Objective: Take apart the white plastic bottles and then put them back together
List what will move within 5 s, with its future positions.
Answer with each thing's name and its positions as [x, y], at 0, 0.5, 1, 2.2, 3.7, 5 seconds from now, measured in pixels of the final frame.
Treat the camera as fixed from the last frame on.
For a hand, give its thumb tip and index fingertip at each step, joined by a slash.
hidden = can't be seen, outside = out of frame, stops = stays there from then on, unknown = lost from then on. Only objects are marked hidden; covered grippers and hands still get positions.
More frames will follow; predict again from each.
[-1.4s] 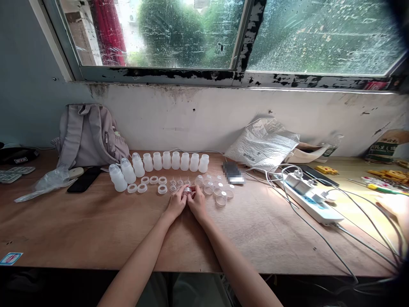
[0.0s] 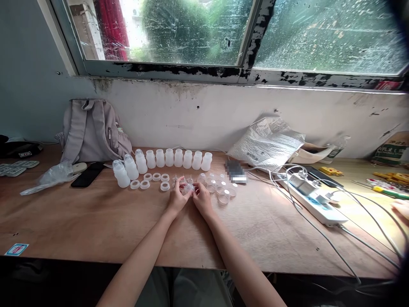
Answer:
white plastic bottle: [151, 159] [151, 159] [151, 159] [153, 161] [184, 195] [186, 192]
white screw ring with clear nipple: [187, 188] [187, 193] [186, 193] [188, 194] [196, 186] [194, 187]
left hand: [192, 191]/[185, 178] [187, 194]/[188, 188] [188, 194]/[187, 191] [155, 159]/[153, 158] [188, 196]/[186, 190] [187, 197]/[186, 185]
right hand: [195, 191]/[192, 186] [189, 192]/[187, 191] [190, 191]/[188, 193] [187, 195]/[187, 192] [201, 183]/[198, 180] [197, 185]/[194, 183]

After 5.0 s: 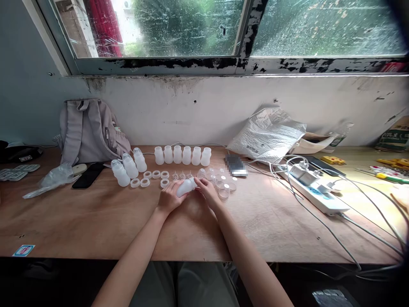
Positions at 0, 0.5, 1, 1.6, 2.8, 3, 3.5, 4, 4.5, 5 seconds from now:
white plastic bottle: [184, 188] [182, 188] [183, 188] [185, 189] [180, 184] [181, 185] [183, 188] [184, 197] [185, 197] [192, 191]
white screw ring with clear nipple: [193, 183] [191, 182] [193, 182] [194, 182] [192, 179] [194, 180] [197, 185] [197, 194] [197, 193] [196, 182]
clear plastic cap: [224, 191] [224, 191] [224, 191] [224, 191] [203, 175] [202, 177] [203, 184] [201, 193] [201, 193] [196, 180]
left hand: [186, 193]/[184, 181] [188, 193]/[185, 182] [190, 194]/[186, 181] [191, 193]/[187, 180] [185, 188]/[181, 180] [187, 189]/[182, 181] [189, 193]/[185, 184] [183, 193]/[186, 192] [181, 194]/[186, 192] [196, 199]/[193, 186]
right hand: [195, 181]/[193, 179] [195, 180]/[193, 180] [195, 182]/[192, 176] [195, 180]/[191, 177] [211, 173]/[207, 172] [208, 175]/[204, 174] [207, 178]/[203, 182] [205, 185]/[204, 193] [205, 186]/[201, 192] [195, 185]/[196, 180]

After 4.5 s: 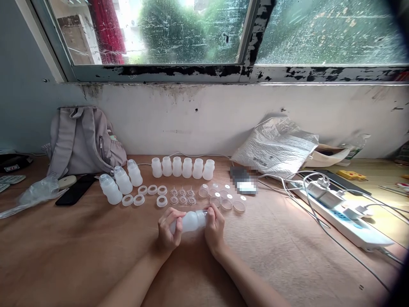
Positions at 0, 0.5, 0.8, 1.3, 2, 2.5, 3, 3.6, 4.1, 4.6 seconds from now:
white plastic bottle: [185, 223] [194, 214] [192, 216] [191, 215] [145, 170] stops
white screw ring with clear nipple: [200, 219] [198, 203] [195, 204] [189, 200] hidden hidden hidden [142, 160] stops
clear plastic cap: [204, 218] [199, 201] [195, 200] [189, 195] hidden hidden hidden [142, 158] stops
white screw ring: [162, 201] [162, 201] [162, 201] [162, 201] [162, 201] [162, 201] [162, 201] [162, 202] [162, 203] [183, 203]
left hand: [180, 219]/[186, 216] [198, 225]/[195, 206] [197, 227]/[190, 203] [195, 194]/[191, 188] [150, 156]/[146, 155] [148, 158]/[144, 159] [147, 157]/[143, 154] [168, 207]/[167, 205] [168, 203]/[169, 200] [186, 198]/[186, 197]
right hand: [209, 208]/[205, 216] [197, 207]/[198, 201] [200, 208]/[193, 205] [209, 201]/[200, 202] [199, 202]/[195, 206] [197, 205]/[193, 206] [197, 205]/[194, 201] [196, 203]/[194, 199] [197, 204]/[195, 201] [195, 206]/[190, 200]

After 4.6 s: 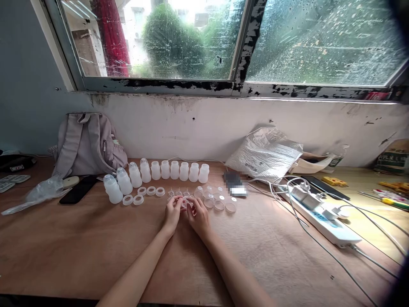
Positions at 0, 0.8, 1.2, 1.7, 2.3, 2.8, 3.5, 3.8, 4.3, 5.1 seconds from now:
white screw ring: [180, 202] [182, 205] [183, 206] [183, 207] [184, 208] [185, 204] [188, 207] stops
left hand: [183, 198]/[183, 198] [183, 201]/[185, 201] [184, 203]/[185, 200] [184, 207]/[185, 205] [185, 206]/[186, 206] [186, 208]/[186, 200] [187, 213]/[189, 205] [187, 213]/[189, 206] [186, 214]/[189, 206] [185, 209]/[188, 206]
right hand: [190, 206]/[186, 200] [188, 203]/[186, 202] [187, 204]/[184, 202] [187, 205]/[185, 206] [187, 205]/[187, 207] [188, 204]/[187, 201] [190, 207]/[192, 207] [190, 207]/[192, 208] [190, 207]/[192, 208] [189, 208]/[189, 207]

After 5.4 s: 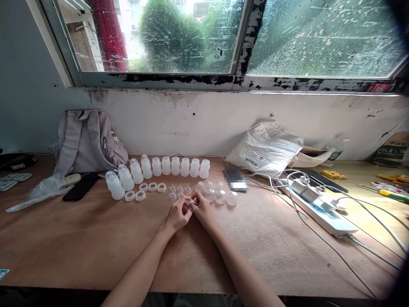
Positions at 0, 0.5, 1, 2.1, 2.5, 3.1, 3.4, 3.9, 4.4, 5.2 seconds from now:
white plastic bottle: [157, 167] [157, 167] [157, 167] [157, 167] [157, 167] [156, 167] [160, 168] [183, 201] [186, 201] [186, 205]
white screw ring: [191, 203] [193, 199] [188, 200] [189, 200] [189, 199] [193, 199] [193, 198] [194, 197] [200, 194] [197, 199]
clear silicone nipple: [190, 203] [192, 199] [188, 202] [189, 202] [189, 199] [190, 197] [191, 196] [195, 197] [203, 193] [201, 198]
left hand: [189, 210]/[193, 202] [187, 197]/[189, 191] [185, 195]/[188, 196] [188, 198]/[190, 194] [190, 200]/[187, 193] [159, 167]/[157, 166] [163, 171]/[161, 171] [187, 205]/[181, 191] [189, 208]/[186, 196] [189, 212]/[188, 197]
right hand: [193, 204]/[192, 202] [196, 200]/[193, 196] [191, 201]/[189, 199] [193, 195]/[191, 196] [195, 193]/[195, 196] [198, 191]/[198, 195] [199, 192]/[199, 196] [200, 191]/[200, 192] [208, 189]/[206, 189] [203, 189]/[209, 200]

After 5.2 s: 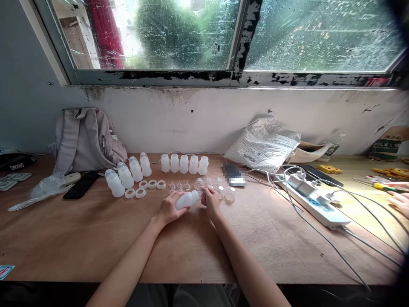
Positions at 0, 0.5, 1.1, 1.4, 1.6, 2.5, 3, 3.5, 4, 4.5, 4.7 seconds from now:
white plastic bottle: [185, 201] [182, 202] [185, 203] [182, 192] [180, 191] [186, 201] [186, 201] [188, 206] [188, 206] [185, 194] [178, 194]
white screw ring: [196, 195] [191, 191] [193, 191] [189, 183] [187, 183] [196, 195] [197, 193] [199, 199] [198, 200] [194, 184] [178, 186]
clear silicone nipple: [200, 194] [193, 189] [195, 187] [192, 179] [190, 179] [200, 192] [201, 190] [202, 197] [201, 198] [197, 181] [178, 183]
clear plastic cap: hidden hidden hidden hidden hidden [205, 189] [201, 190] [202, 197] [201, 198] [197, 181] [178, 183]
left hand: [188, 208]/[187, 193] [183, 197]/[188, 199] [190, 202]/[191, 198] [186, 197]/[182, 189] [183, 196]/[179, 188] [190, 205]/[188, 196] [190, 205]/[188, 197] [193, 211]/[192, 201] [192, 213]/[191, 199] [187, 201]/[183, 187] [183, 198]/[179, 189]
right hand: [202, 186]/[208, 196] [196, 188]/[190, 185] [196, 190]/[193, 183] [200, 186]/[200, 181] unknown

